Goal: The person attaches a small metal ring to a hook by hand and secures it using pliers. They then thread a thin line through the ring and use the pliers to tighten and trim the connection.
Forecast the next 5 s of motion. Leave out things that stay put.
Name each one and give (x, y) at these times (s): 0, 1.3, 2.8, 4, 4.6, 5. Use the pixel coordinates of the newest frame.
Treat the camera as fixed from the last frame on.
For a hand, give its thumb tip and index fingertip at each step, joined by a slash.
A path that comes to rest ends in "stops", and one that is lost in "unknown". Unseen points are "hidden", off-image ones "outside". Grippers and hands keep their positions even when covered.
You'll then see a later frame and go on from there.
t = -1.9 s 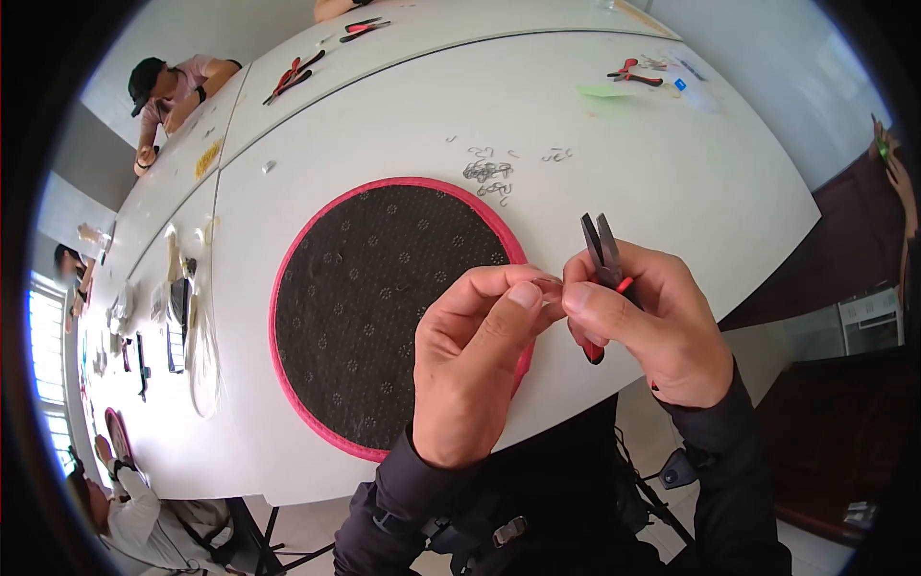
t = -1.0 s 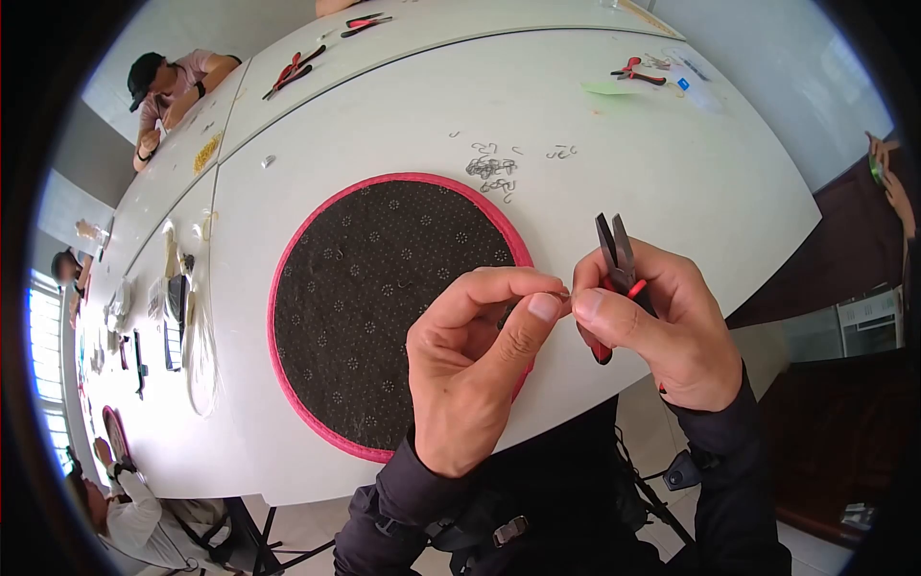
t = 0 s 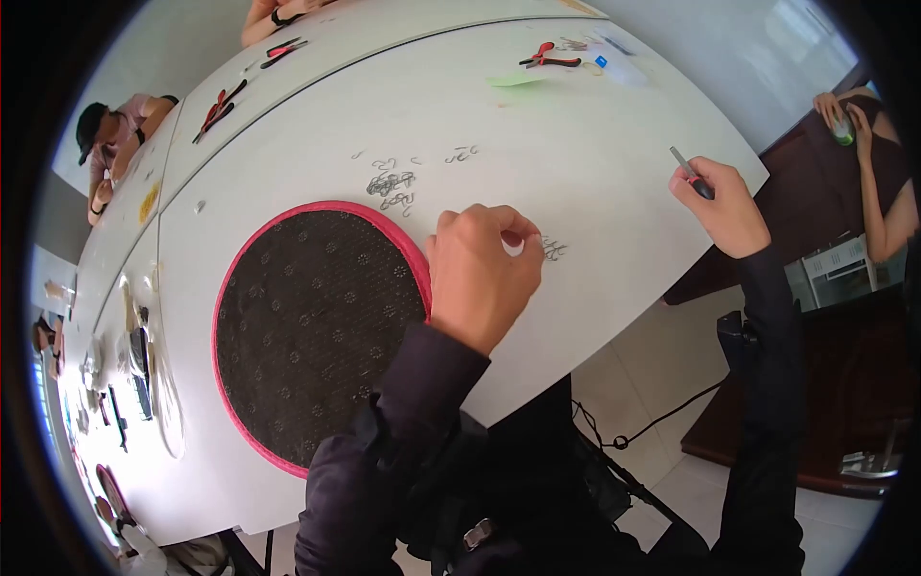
red-handled needle-nose pliers: (696, 180) (682, 162) (342, 262) (310, 282) (329, 278) (321, 279)
left hand: (528, 239)/(521, 241) (513, 236)/(536, 227) (177, 407)/(168, 391) (195, 266)/(194, 280) (208, 234)/(209, 235) (211, 215)/(207, 212)
right hand: (675, 180)/(686, 188) (684, 151)/(683, 161) (320, 280)/(313, 262) (281, 308)/(279, 295) (310, 302)/(309, 292) (299, 312)/(300, 299)

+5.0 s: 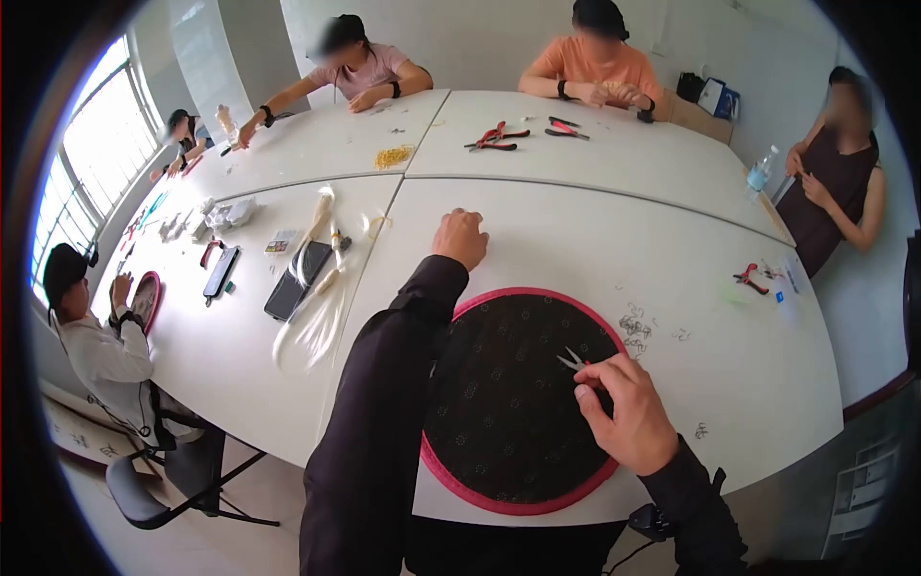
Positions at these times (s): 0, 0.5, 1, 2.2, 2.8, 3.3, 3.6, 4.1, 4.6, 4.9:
red-handled needle-nose pliers: (587, 372) (591, 374) (587, 371) (587, 371) (587, 371) (587, 371) (587, 371) (577, 347) (577, 338) (577, 338)
thin clear line: hidden hidden (473, 265) (568, 303) (528, 324) (545, 353) (556, 382) (553, 365) (549, 347) (548, 349)
left hand: (479, 233)/(474, 226) (477, 234)/(475, 231) (471, 254)/(464, 274) (535, 317)/(540, 299) (540, 348)/(538, 351) (540, 367)/(542, 356) (547, 386)/(552, 372) (550, 386)/(550, 375) (541, 342)/(546, 348) (540, 343)/(548, 350)
right hand: (585, 390)/(587, 382) (606, 399)/(605, 393) (586, 332)/(584, 315) (616, 300)/(609, 306) (583, 349)/(589, 314) (624, 318)/(610, 327) (593, 396)/(610, 387) (590, 364)/(600, 365) (565, 344)/(558, 358) (553, 354)/(543, 380)

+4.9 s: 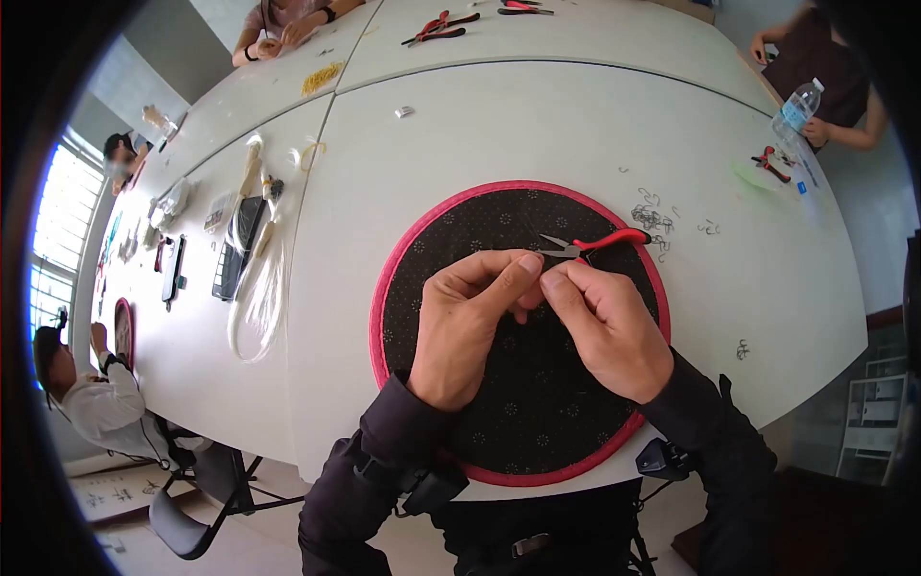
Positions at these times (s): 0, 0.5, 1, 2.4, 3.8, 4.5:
left hand: (530, 260)/(544, 267) (538, 265)/(549, 274) (541, 260)/(547, 273) (545, 268)/(547, 278) stops
right hand: (552, 275)/(543, 313) (544, 293)/(540, 324) (575, 264)/(579, 242) (563, 273)/(563, 279) (566, 268)/(564, 269) (553, 288)/(554, 274)

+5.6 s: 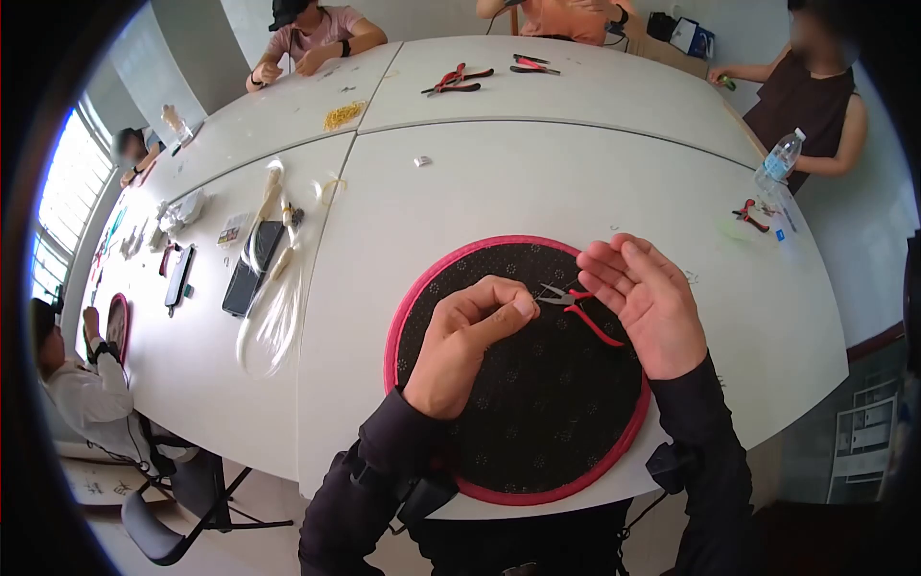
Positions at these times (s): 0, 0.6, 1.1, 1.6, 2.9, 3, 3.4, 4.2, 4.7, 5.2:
left hand: (522, 300)/(530, 309) (531, 319)/(529, 312) (532, 321)/(531, 313) (536, 333)/(533, 326) (530, 321)/(528, 313) stops
right hand: (636, 246)/(613, 242) (600, 291)/(589, 269) (608, 276)/(582, 270) (583, 294)/(570, 297) (572, 305)/(570, 290) (565, 313)/(563, 296) (560, 316)/(561, 324) (557, 317)/(558, 322) (566, 310)/(567, 315) (560, 315)/(560, 323)

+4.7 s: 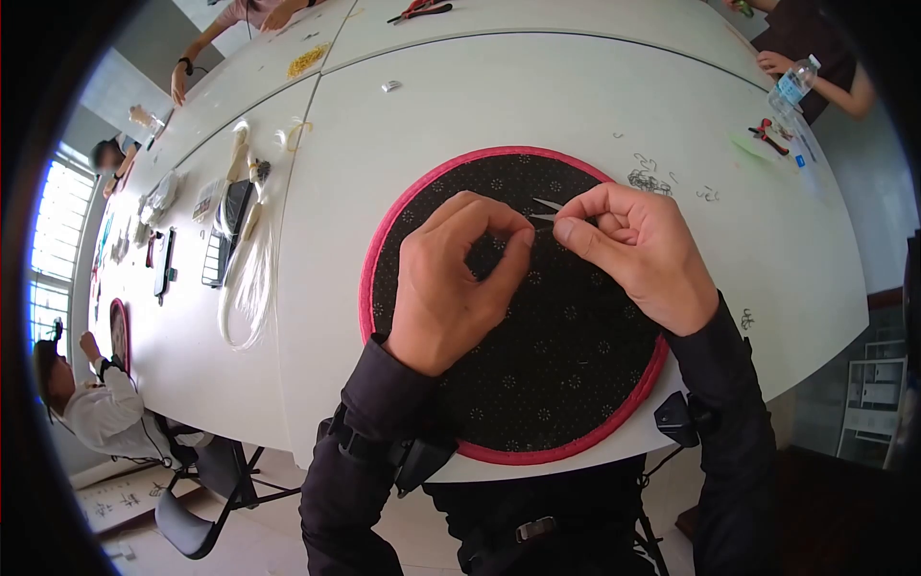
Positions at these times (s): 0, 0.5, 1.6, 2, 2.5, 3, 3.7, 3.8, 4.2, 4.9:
left hand: (520, 238)/(513, 231) (524, 242)/(520, 231) (520, 244)/(520, 234) (524, 240)/(522, 233) (519, 239)/(516, 231) (533, 248)/(530, 240) (520, 235)/(518, 228) (527, 244)/(527, 236) (535, 250)/(535, 244) (512, 229)/(508, 224)

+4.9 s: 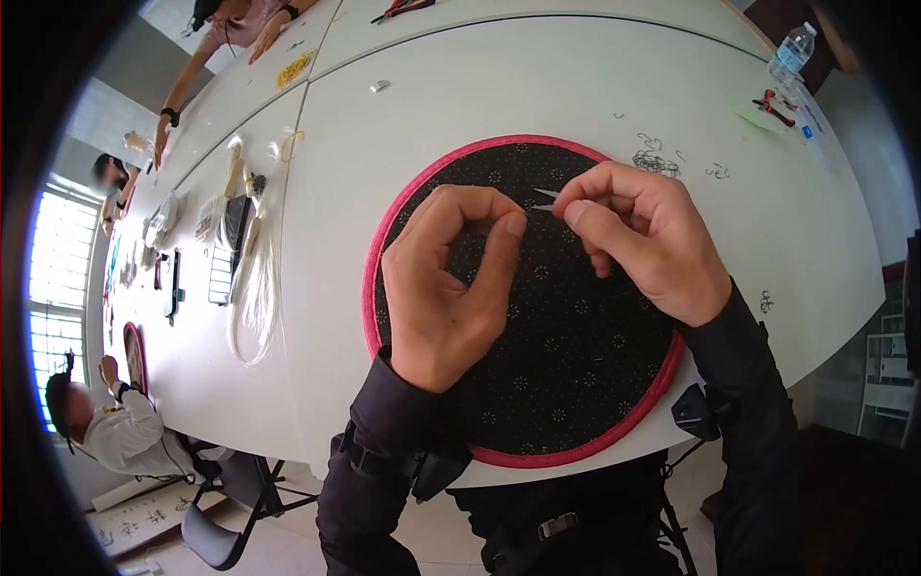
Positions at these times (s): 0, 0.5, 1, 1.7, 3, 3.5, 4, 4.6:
thin clear line: (544, 216) (549, 220) (550, 221) (533, 225) (542, 222) (548, 234) (561, 236) (564, 244)
left hand: (509, 226)/(505, 221) (524, 234)/(519, 228) (527, 239)/(523, 231) (508, 225)/(502, 219) (517, 233)/(513, 228) (528, 243)/(529, 232) (545, 259)/(546, 244) (551, 261)/(547, 252)
right hand: (569, 207)/(563, 220) (571, 207)/(571, 216) (575, 203)/(568, 212) (560, 227)/(560, 233) (563, 220)/(569, 225) (563, 227)/(565, 230) (570, 208)/(564, 219) (565, 222)/(561, 228)

